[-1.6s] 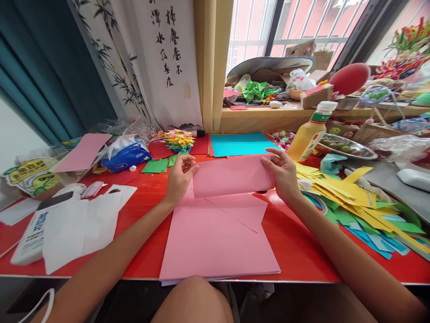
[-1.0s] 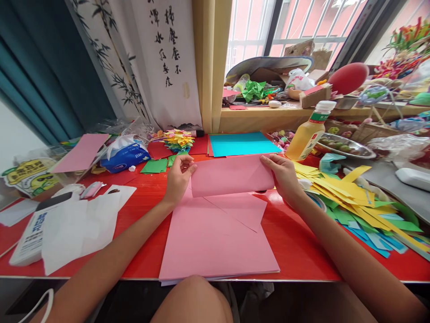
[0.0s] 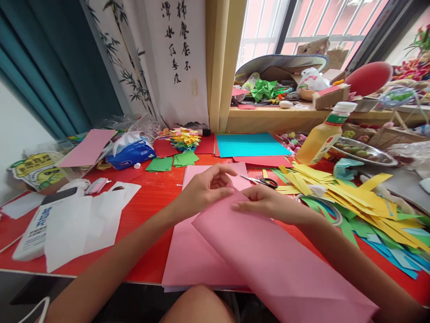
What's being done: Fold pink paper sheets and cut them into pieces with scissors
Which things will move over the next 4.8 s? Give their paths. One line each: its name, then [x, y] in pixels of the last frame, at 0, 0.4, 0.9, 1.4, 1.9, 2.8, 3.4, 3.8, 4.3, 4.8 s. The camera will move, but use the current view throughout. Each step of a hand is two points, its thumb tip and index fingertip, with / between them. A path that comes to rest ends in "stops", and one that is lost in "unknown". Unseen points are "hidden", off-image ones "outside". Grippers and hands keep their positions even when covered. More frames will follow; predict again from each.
folded pink paper sheet: [275, 256] [273, 257] [274, 251] [278, 250] [279, 252] [281, 258] [271, 235] [270, 234] [252, 232] [250, 229]
left hand: [233, 189]/[237, 176] [237, 191]/[242, 185] [235, 190]/[239, 177] [233, 188]/[238, 177] [235, 189]/[238, 179] [237, 200]/[225, 205] [227, 182]/[219, 188] [223, 180]/[217, 188] [226, 184]/[220, 190] [220, 178]/[219, 188]
right hand: [234, 203]/[246, 216] [236, 209]/[248, 214] [238, 204]/[245, 215] [245, 189]/[248, 205] [243, 190]/[243, 205] [236, 192]/[247, 205] [253, 173]/[252, 184] unknown

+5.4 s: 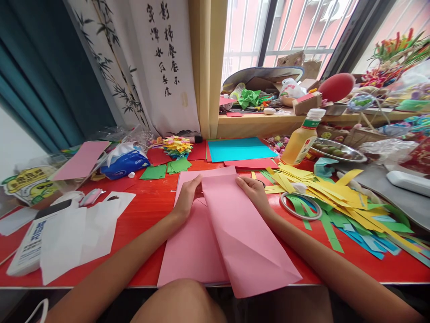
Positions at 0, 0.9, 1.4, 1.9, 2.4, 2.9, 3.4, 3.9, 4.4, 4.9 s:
folded pink paper sheet: [242, 230] [241, 219] [234, 216] [239, 214] [242, 210] [246, 207] [248, 201] [254, 192] [255, 191] [234, 206]
left hand: [204, 176]/[212, 186] [219, 188]/[219, 193] [220, 190]/[222, 191] [225, 195]/[225, 198] [229, 198]/[229, 202] [234, 204]/[233, 206] [235, 207]/[230, 205] [233, 213]/[232, 206] [233, 220]/[237, 215] [225, 195]/[223, 200]
right hand: [238, 179]/[236, 188] [243, 174]/[242, 184] [247, 172]/[245, 184] [251, 170]/[249, 181] [251, 170]/[250, 175] [256, 167]/[253, 172] [264, 163]/[263, 169] [274, 161]/[272, 165] [277, 159]/[277, 165] [251, 169]/[251, 179]

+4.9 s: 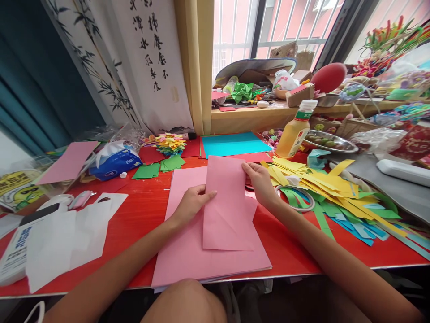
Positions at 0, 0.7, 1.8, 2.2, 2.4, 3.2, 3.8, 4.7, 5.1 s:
folded pink paper sheet: [227, 202] [226, 224] [227, 224] [226, 224] [220, 223] [214, 217] [218, 199] [229, 175] [234, 183]
left hand: [217, 192]/[216, 197] [201, 178]/[202, 183] [197, 178]/[199, 181] [199, 178]/[201, 178] [198, 177]/[200, 179] [198, 176]/[199, 180] [202, 178]/[201, 182] [208, 184]/[206, 188] [212, 189]/[211, 194]
right hand: [243, 163]/[243, 174] [232, 172]/[229, 178] [200, 173]/[200, 178] [198, 176]/[202, 180] [200, 175]/[202, 180] [202, 165]/[200, 171] [211, 150]/[207, 155] [230, 126]/[227, 132] [245, 125]/[242, 128]

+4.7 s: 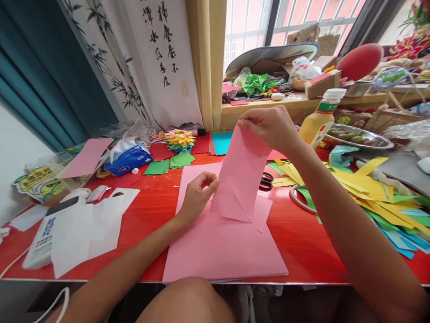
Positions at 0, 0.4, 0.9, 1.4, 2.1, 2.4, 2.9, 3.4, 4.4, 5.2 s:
folded pink paper sheet: [242, 172] [247, 181] [243, 170] [257, 152] [252, 138] [247, 207] [221, 224] [219, 221] [228, 196] [239, 181]
left hand: [219, 182]/[217, 185] [224, 187]/[222, 192] [220, 181]/[218, 185] [222, 185]/[220, 189] [202, 164]/[202, 165] [208, 166]/[208, 170] [210, 168]/[210, 170] [208, 166]/[208, 170] [215, 177]/[213, 180] [219, 179]/[217, 182]
right hand: [245, 120]/[241, 126] [262, 118]/[257, 122] [243, 123]/[243, 128] [274, 99]/[267, 100] [262, 87]/[255, 96] [236, 148]/[238, 154] [207, 165]/[213, 169] [206, 160]/[209, 163] [224, 143]/[225, 148] [244, 128]/[243, 131]

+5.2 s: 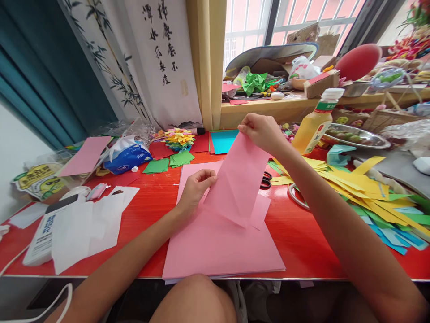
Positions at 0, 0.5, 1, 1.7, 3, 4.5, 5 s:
folded pink paper sheet: [238, 179] [255, 157] [293, 120] [234, 220] [230, 215] [280, 134] [282, 182]
left hand: [218, 177]/[216, 180] [219, 180]/[218, 183] [211, 174]/[214, 175] [215, 175]/[217, 177] [209, 171]/[211, 174] [225, 195]/[227, 199] [214, 175]/[216, 175]
right hand: [243, 127]/[242, 130] [268, 109]/[267, 111] [316, 74]/[310, 80] [214, 167]/[215, 169] [210, 159]/[209, 165] [311, 83]/[300, 90] [278, 108]/[287, 123]

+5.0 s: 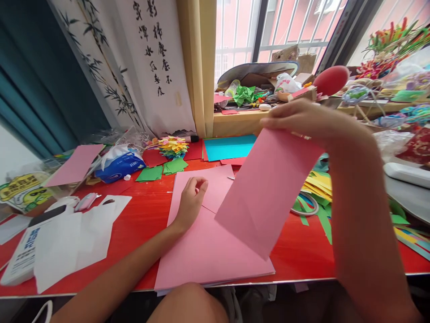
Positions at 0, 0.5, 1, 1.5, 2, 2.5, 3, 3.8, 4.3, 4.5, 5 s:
folded pink paper sheet: [269, 188] [226, 230] [221, 230] [229, 210] [263, 148] [226, 191] [204, 189] [233, 205] [228, 204] [214, 219] [213, 213]
left hand: [207, 183]/[209, 183] [206, 183]/[206, 187] [204, 185]/[203, 187] [211, 190]/[208, 194] [209, 189]/[210, 188] [207, 185]/[204, 183] [193, 179]/[191, 178] [216, 154]/[216, 158] [216, 172]/[214, 173] [211, 169]/[210, 170] [209, 171]/[208, 171]
right hand: [261, 123]/[270, 135] [203, 176]/[208, 183] [201, 175]/[208, 181] [211, 156]/[220, 163] [272, 107]/[292, 120] [197, 174]/[211, 179] [195, 169]/[198, 179] [217, 143]/[217, 150] [216, 156]/[219, 163] [209, 164]/[211, 171] [210, 160]/[210, 165]

